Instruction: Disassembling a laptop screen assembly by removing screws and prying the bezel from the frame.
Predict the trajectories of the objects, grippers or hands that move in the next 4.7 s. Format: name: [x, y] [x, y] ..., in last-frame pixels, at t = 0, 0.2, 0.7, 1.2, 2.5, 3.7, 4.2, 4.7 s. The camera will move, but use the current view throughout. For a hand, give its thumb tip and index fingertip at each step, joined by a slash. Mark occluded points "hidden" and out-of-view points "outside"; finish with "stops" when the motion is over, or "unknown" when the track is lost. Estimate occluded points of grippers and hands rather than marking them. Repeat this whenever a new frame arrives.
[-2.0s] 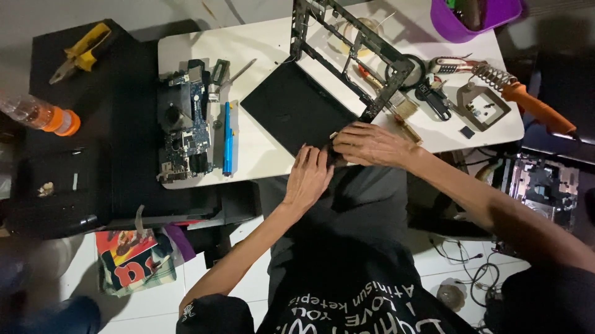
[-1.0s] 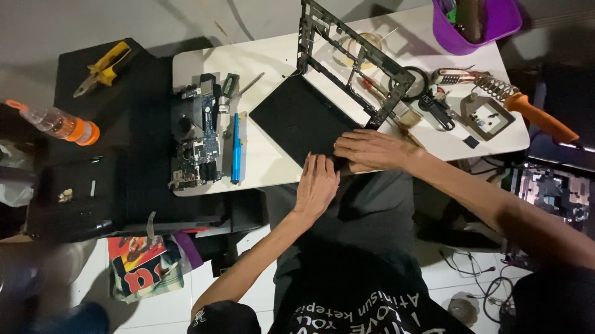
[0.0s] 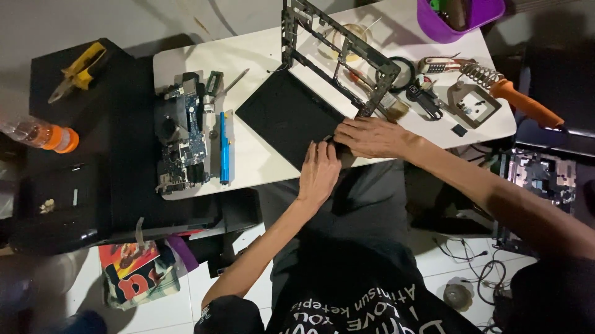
black laptop screen with hinged base frame: [303, 103] [304, 104] [302, 103] [303, 102] [313, 107] [302, 112] [296, 113] [300, 106]
left hand: [336, 157]/[329, 151] [340, 156]/[330, 150] [335, 152]/[329, 146] [323, 176]/[317, 154] [348, 160]/[335, 148] [367, 113]/[352, 115] [364, 98]/[350, 102] [345, 112]/[335, 115]
right hand: [353, 146]/[338, 134] [350, 142]/[340, 135] [353, 137]/[341, 136] [350, 142]/[338, 139] [375, 143]/[382, 139] [349, 154]/[349, 143] [344, 151]/[355, 137] [344, 135]/[359, 121]

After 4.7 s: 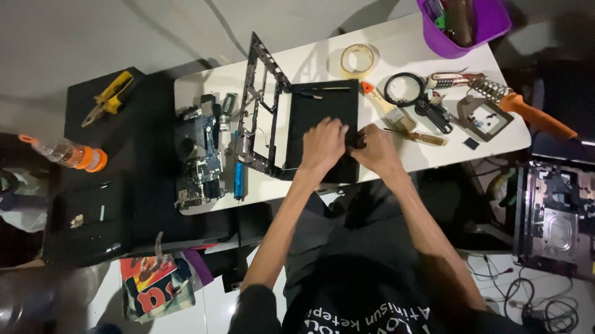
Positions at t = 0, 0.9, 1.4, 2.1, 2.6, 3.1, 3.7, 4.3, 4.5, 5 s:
left hand: [346, 130]/[337, 133] [338, 171]/[346, 162] [337, 172]/[342, 163] [339, 181]/[334, 176] [334, 176]/[333, 171] [335, 179]/[329, 171] [326, 177]/[328, 165] [325, 174]/[326, 163] [324, 174]/[326, 162] [320, 176]/[328, 162]
right hand: [347, 151]/[362, 138] [341, 136]/[356, 123] [358, 158]/[348, 154] [348, 173]/[344, 167] [353, 183]/[342, 171] [347, 182]/[335, 168] [340, 180]/[340, 169] [343, 176]/[341, 160] stops

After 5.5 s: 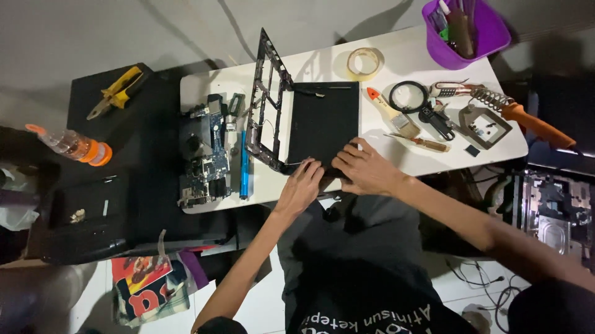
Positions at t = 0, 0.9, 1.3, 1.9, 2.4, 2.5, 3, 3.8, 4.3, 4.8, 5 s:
left hand: [316, 176]/[322, 169] [306, 186]/[318, 167] [305, 179]/[312, 172] [302, 187]/[312, 166] [301, 183]/[309, 168] [302, 181]/[309, 170] [301, 180]/[306, 172] [301, 172]/[304, 170] [305, 179]/[304, 173] [284, 172]/[280, 172] [280, 179]/[282, 170]
right hand: [341, 178]/[340, 164] [329, 177]/[332, 175] [331, 177]/[332, 170] [324, 177]/[326, 170] [323, 177]/[327, 166] [323, 178]/[326, 166] [321, 178]/[320, 172] [320, 177]/[318, 170] [318, 175]/[309, 161] [303, 176]/[302, 169] [302, 176]/[305, 171]

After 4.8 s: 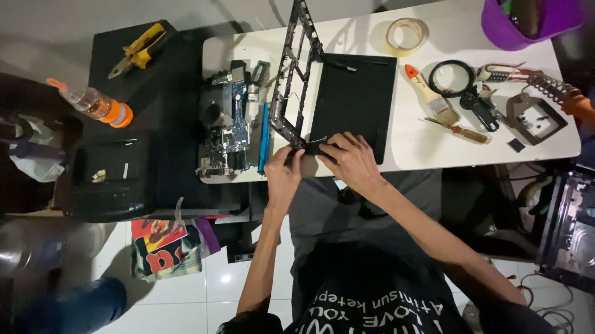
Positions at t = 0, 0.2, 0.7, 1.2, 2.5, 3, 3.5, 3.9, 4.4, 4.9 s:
black laptop screen with hinged base frame: [335, 100] [337, 102] [339, 102] [339, 101] [332, 102] [337, 106] [339, 103] [346, 99] [352, 100] [339, 105]
left hand: [302, 149]/[298, 149] [296, 155]/[299, 147] [295, 160]/[300, 147] [306, 149]/[304, 151] [278, 92]/[265, 72] [283, 126]/[270, 99] [309, 145]/[317, 123] [324, 144]/[332, 133] [340, 135]/[349, 112] [342, 153]/[338, 121]
right hand: [321, 154]/[320, 148] [319, 155]/[323, 150] [324, 153]/[327, 146] [321, 156]/[325, 148] [327, 161]/[321, 144] [351, 164]/[344, 154] [371, 154]/[369, 149] [387, 148]/[385, 143] [390, 154]/[387, 140] [389, 133]/[389, 139]

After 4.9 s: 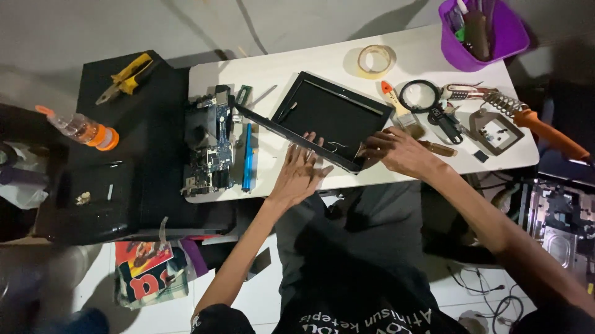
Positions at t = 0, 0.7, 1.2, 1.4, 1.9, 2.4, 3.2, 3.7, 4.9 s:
left hand: [328, 170]/[323, 140] [322, 158]/[324, 146] [321, 151]/[325, 136] [322, 156]/[323, 133] [329, 152]/[335, 138] [326, 157]/[329, 135] [324, 158]/[328, 142] [325, 155]/[328, 136] [303, 151]/[303, 137]
right hand: [371, 150]/[371, 155] [340, 151]/[341, 145] [339, 149]/[334, 139] [338, 145]/[336, 132] [336, 143]/[335, 141] [333, 148]/[333, 133] [351, 150]/[344, 135] [349, 154]/[346, 141] [311, 140]/[317, 141]

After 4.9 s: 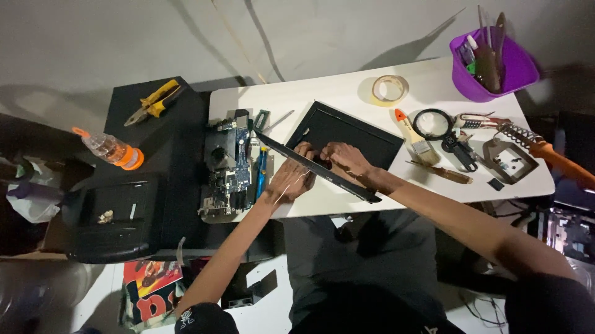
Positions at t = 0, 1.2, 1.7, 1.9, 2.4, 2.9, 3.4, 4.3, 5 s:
black laptop screen with hinged base frame: [337, 148] [337, 148] [337, 152] [337, 150] [336, 149] [335, 150] [333, 160] [351, 151] [354, 153]
left hand: [318, 169]/[318, 156] [316, 180]/[313, 151] [276, 169]/[261, 152] [268, 151]/[259, 135] [285, 148]/[261, 140] [281, 153]/[273, 141] [277, 164]/[271, 155] [282, 182]/[288, 167] [296, 156]/[286, 138]
right hand: [323, 159]/[329, 160] [317, 147]/[316, 149] [308, 149]/[310, 149] [308, 157]/[302, 142] [317, 162]/[305, 138] [303, 157]/[304, 141] [303, 159]/[304, 149] [322, 148]/[317, 139] [327, 151]/[319, 139]

